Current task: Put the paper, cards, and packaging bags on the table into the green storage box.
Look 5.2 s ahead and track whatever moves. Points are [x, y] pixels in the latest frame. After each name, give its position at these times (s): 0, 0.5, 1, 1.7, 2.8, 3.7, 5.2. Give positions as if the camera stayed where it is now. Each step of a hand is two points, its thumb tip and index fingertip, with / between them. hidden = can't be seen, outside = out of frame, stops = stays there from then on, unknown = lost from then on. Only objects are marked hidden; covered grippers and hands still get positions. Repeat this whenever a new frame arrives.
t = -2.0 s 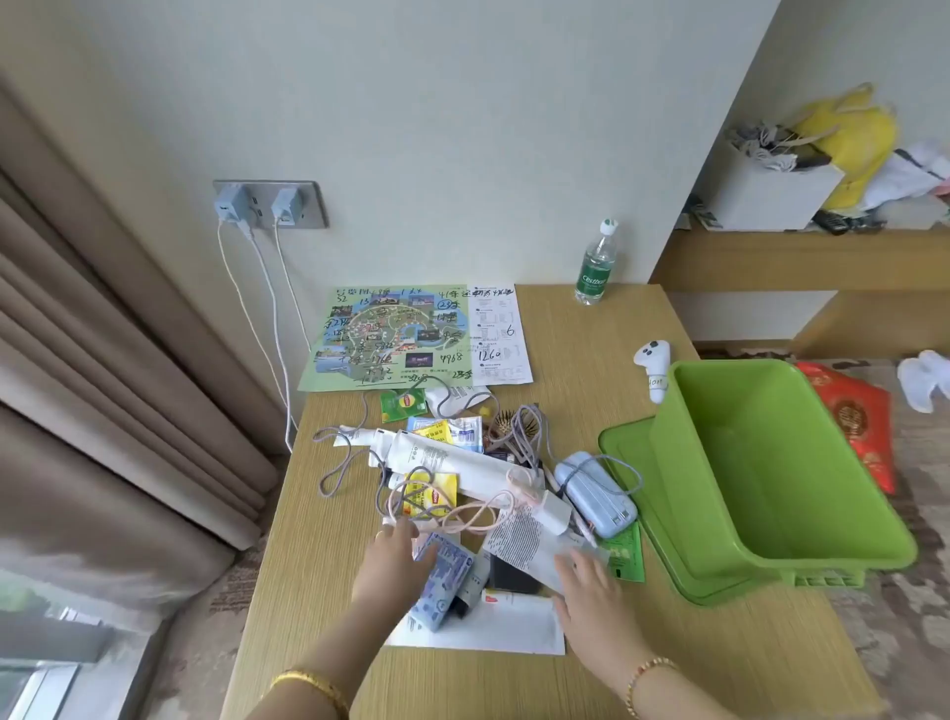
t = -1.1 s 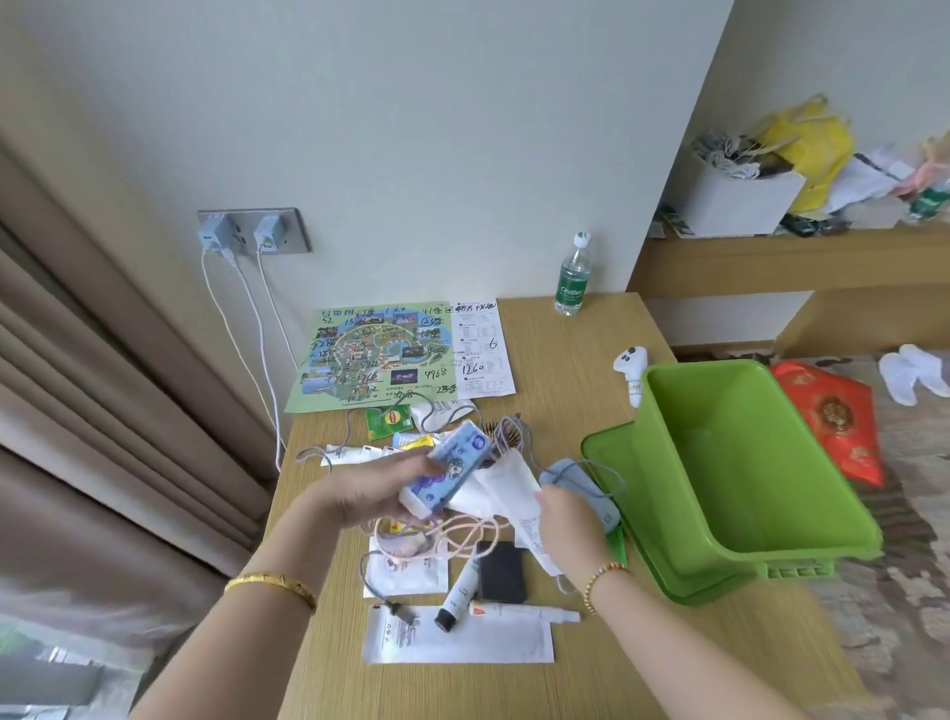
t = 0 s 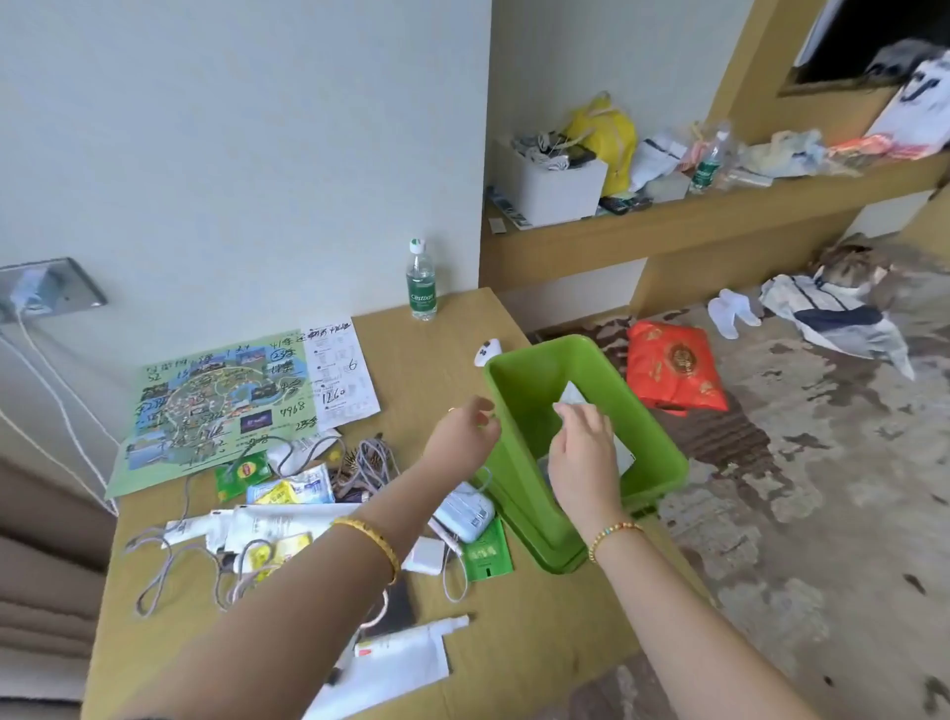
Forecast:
small blue patterned pack: [547, 441] [560, 485] stops
white tube with black cap: [344, 643] [344, 643] [349, 632] [338, 478] [545, 428] stops
slim white tube with orange mark: [411, 635] [411, 635] [413, 645] [402, 499] hidden [558, 461] [558, 461]
green sachet: [485, 551] [485, 551] [485, 551] [485, 551] [485, 551] [485, 553] [458, 483]
left hand: [493, 417]/[490, 405] [330, 624]/[329, 627] [337, 663]/[322, 657] [294, 470]/[296, 488] [484, 431]/[495, 422] [402, 566]/[425, 528] [426, 464]/[423, 468]
right hand: [566, 429]/[557, 406] [445, 615]/[429, 599] [454, 647]/[440, 623] [414, 489]/[415, 498] [553, 441]/[538, 435] [496, 577]/[485, 559] [474, 480]/[463, 467]

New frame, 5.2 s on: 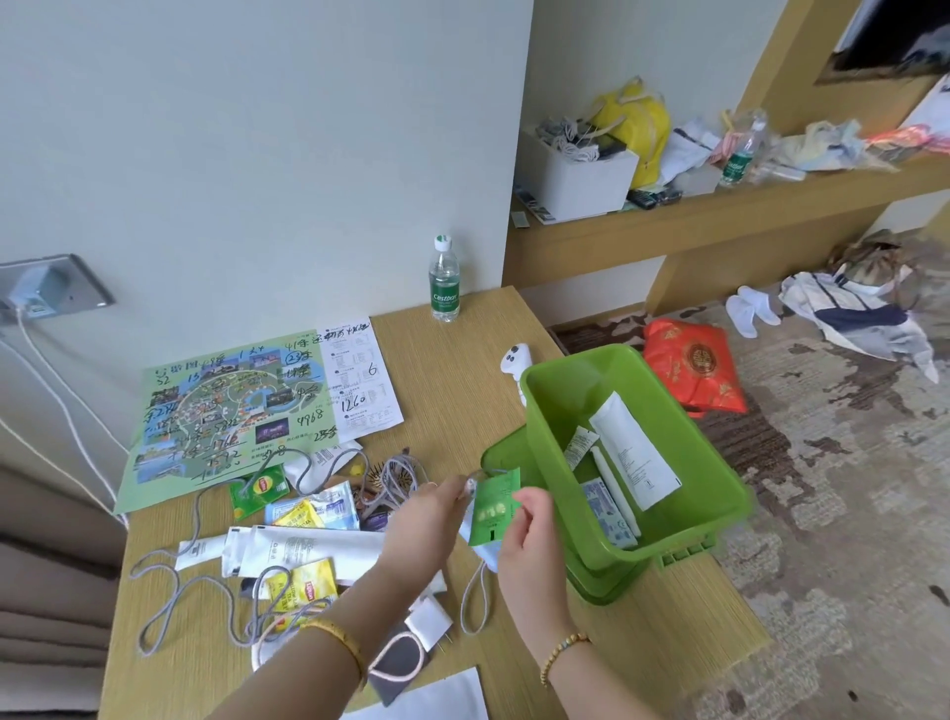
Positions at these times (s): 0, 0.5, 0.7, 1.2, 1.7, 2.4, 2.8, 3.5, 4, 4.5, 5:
green sachet: [494, 506] [624, 421] [630, 443] [643, 495] stops
yellow Lipton tea sachet: [303, 589] [303, 589] [303, 589] [303, 589] [303, 589] [308, 578] [297, 501] [609, 439] [599, 454] [589, 470] hidden
long white sealed packet: [319, 551] [319, 551] [319, 551] [319, 551] [319, 551] [293, 542] [323, 446] [692, 479] [629, 467] [599, 489] [599, 489]
left hand: [462, 488]/[459, 491] [578, 413]/[578, 415] [579, 479]/[571, 456] [343, 532]/[344, 499] [254, 618]/[288, 554] [276, 575]/[300, 556] [286, 480]/[279, 496] [581, 436]/[591, 430] [612, 471]/[593, 456] [434, 516]/[444, 498] [258, 611]/[270, 569]
right hand: [519, 509]/[506, 495] [641, 454]/[635, 425] [617, 486]/[610, 459] [416, 517]/[401, 490] [379, 561]/[369, 517] [366, 545]/[368, 540] [386, 480]/[389, 499] [729, 461]/[731, 471] [674, 462]/[654, 460] [492, 476]/[473, 470] [391, 567]/[369, 521]

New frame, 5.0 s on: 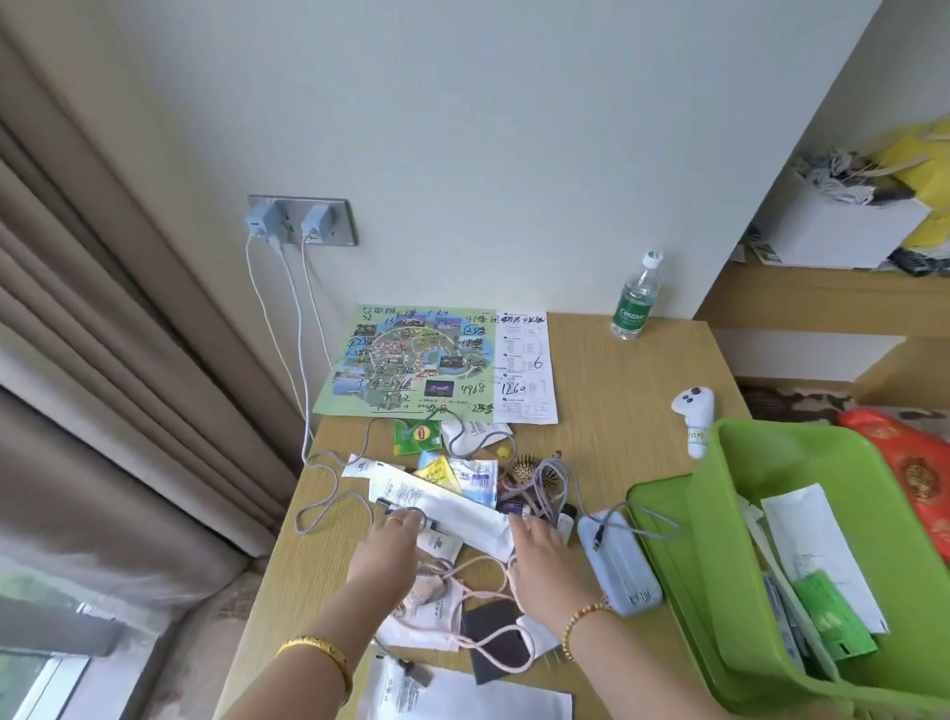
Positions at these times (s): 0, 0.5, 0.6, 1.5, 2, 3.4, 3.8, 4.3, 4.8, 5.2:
long white sealed packet: [442, 514] [432, 496] [431, 497] [470, 477] [727, 426] [834, 616] stops
white tube with black cap: [438, 545] [431, 538] [432, 539] [444, 504] [621, 421] [768, 527] [768, 527] [768, 527] [768, 527] hidden
yellow Lipton tea sachet: [439, 475] [439, 475] [439, 475] [439, 475] [439, 475] [439, 475] [439, 475] [415, 497] [461, 428] [758, 477]
blue and white wipe packet: [471, 480] [471, 480] [471, 480] [471, 480] [471, 480] [471, 480] [471, 480] [440, 489] [516, 427] [820, 500]
left hand: [400, 541]/[415, 510] [380, 519]/[414, 492] [385, 514]/[416, 492] [423, 499]/[421, 491] [600, 410]/[609, 429] [443, 494]/[452, 471] [399, 511]/[394, 488] [413, 499]/[402, 480] [452, 428]/[451, 433] [718, 470]/[729, 466]
right hand: [519, 559]/[510, 506] [496, 525]/[492, 504] [494, 525]/[490, 509] [524, 489]/[519, 503] [820, 456]/[812, 450] [533, 506]/[518, 479] [476, 506]/[470, 456] [462, 494]/[462, 472] [533, 447]/[535, 452] [856, 535]/[870, 513]

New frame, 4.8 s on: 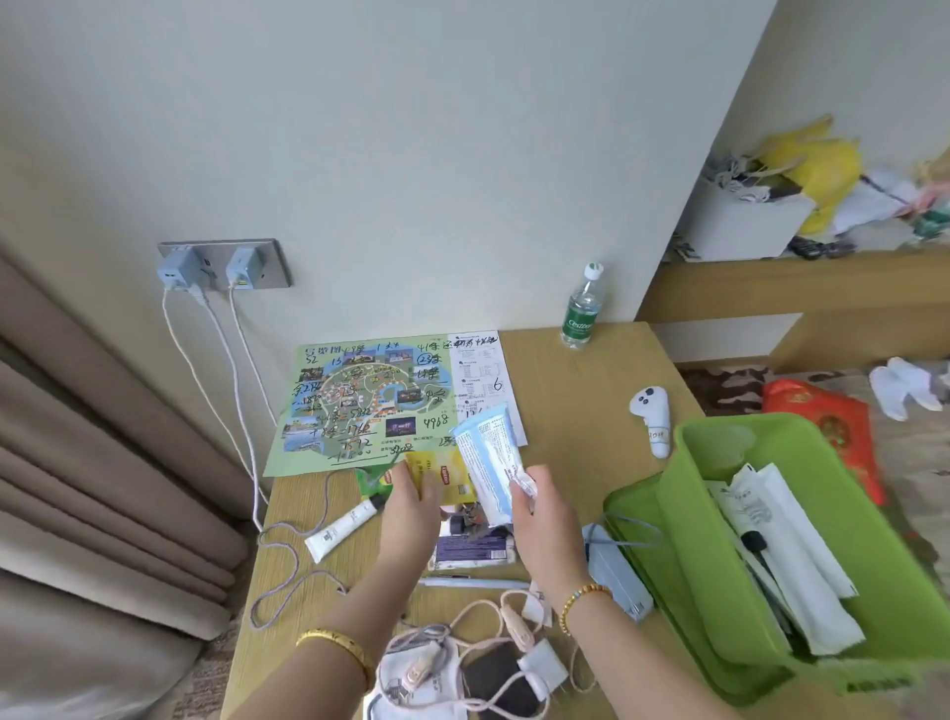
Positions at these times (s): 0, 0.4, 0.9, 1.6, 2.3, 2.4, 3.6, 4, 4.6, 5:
yellow Lipton tea sachet: [439, 477] [726, 481] [758, 571] stops
blue and white wipe packet: [493, 462] [792, 491] [807, 551] stops
dark gray card holder: [499, 680] [499, 680] [499, 680] [499, 680] [499, 680] [499, 680] [494, 630] [503, 587] [673, 483] [766, 511]
white tube with black cap: [544, 567] [544, 567] [544, 567] [544, 567] [544, 567] [550, 561] [550, 568] [566, 561] [809, 515] [832, 548]
pink cable with white charger: [481, 635] [481, 635] [481, 635] [481, 635] [485, 615] [483, 614] [513, 623] stops
left hand: [427, 475]/[427, 480] [697, 479]/[706, 473] [704, 524]/[700, 501] [477, 684]/[490, 639] [445, 651]/[452, 635] [452, 645]/[456, 651] [521, 642]/[502, 628] [505, 565]/[530, 587] [691, 487]/[689, 490] [810, 526]/[782, 494]
right hand: [514, 482]/[517, 486] [829, 523]/[836, 499] [795, 552]/[785, 520] [558, 684]/[521, 624] [572, 608]/[530, 568] [568, 609]/[533, 576] [573, 605]/[571, 590] [603, 581]/[595, 565] [887, 544]/[906, 525] [922, 567]/[890, 545]

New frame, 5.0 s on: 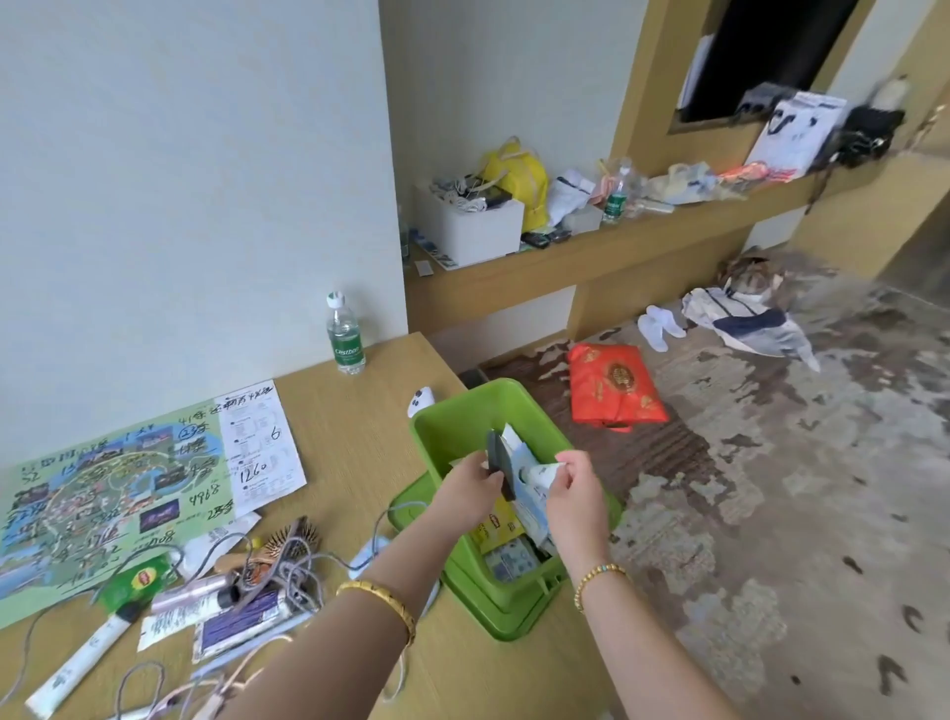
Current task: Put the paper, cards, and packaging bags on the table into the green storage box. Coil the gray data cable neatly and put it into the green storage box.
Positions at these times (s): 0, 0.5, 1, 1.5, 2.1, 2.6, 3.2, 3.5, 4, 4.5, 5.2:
dark gray card holder: [500, 465] [481, 470] stops
white tube with black cap: [543, 475] [523, 515] stops
gray data cable: [294, 572] [294, 572] [294, 572] [273, 570] [226, 577] [257, 577] [113, 589] [99, 569] [102, 559] [98, 589] [115, 565]
pink cable with white charger: [291, 671] [291, 671] [291, 674] [286, 683] [266, 700] stops
left hand: [496, 467]/[485, 448] [330, 531]/[342, 516] [274, 718]/[287, 656] [238, 666]/[249, 631] [108, 716]/[128, 677] [86, 700]/[127, 668] [38, 618]/[39, 608] [34, 581]/[42, 567] [37, 594]/[28, 594] [65, 596]/[51, 539] [75, 574]/[64, 603]
right hand: [566, 467]/[552, 459] [425, 508]/[405, 493] [318, 610]/[321, 535] [283, 592]/[277, 604] [254, 593]/[232, 572] [191, 660]/[183, 624] [205, 565]/[192, 589] [218, 552]/[202, 528] [121, 586]/[163, 534] [156, 526]/[139, 561] [213, 534]/[236, 503]

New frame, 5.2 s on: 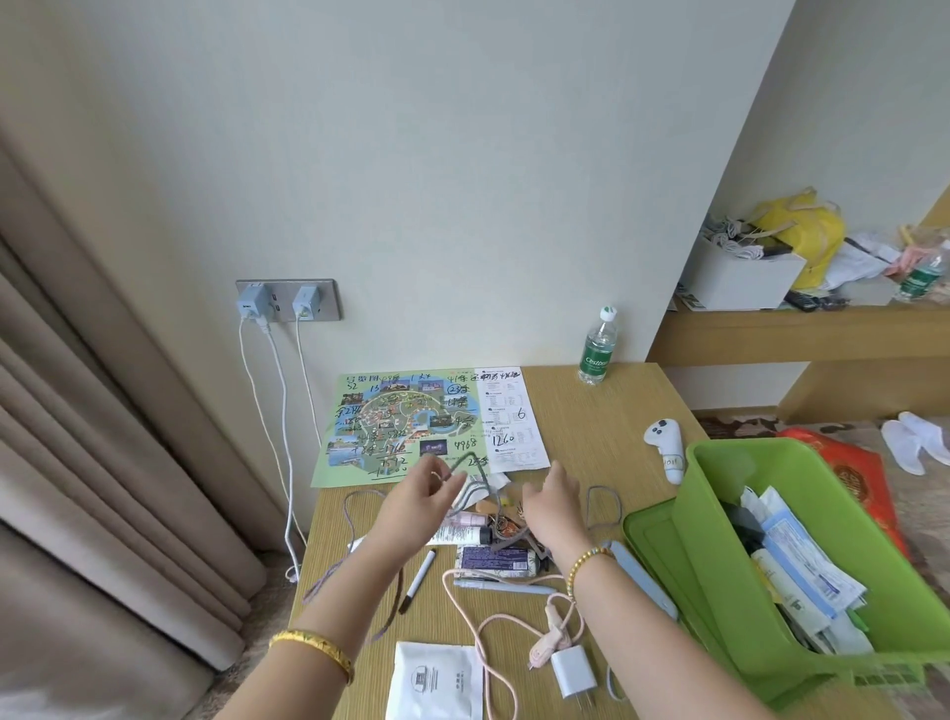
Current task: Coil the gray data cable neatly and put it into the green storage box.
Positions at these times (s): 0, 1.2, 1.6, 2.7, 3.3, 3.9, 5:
gray data cable: [479, 475] [487, 490] [464, 546] [499, 622] [478, 593] [447, 589] [474, 610]
left hand: [459, 470]/[449, 488] [451, 439]/[481, 442] [430, 497]/[450, 485] [503, 629]/[481, 630] [464, 594]/[467, 598] [411, 573]/[439, 602] [493, 620]/[476, 612]
right hand: [535, 481]/[544, 462] [511, 509]/[494, 522] [484, 561]/[479, 564] [510, 623]/[508, 625] [493, 606]/[502, 608] [485, 613]/[483, 610] [506, 614]/[508, 596]

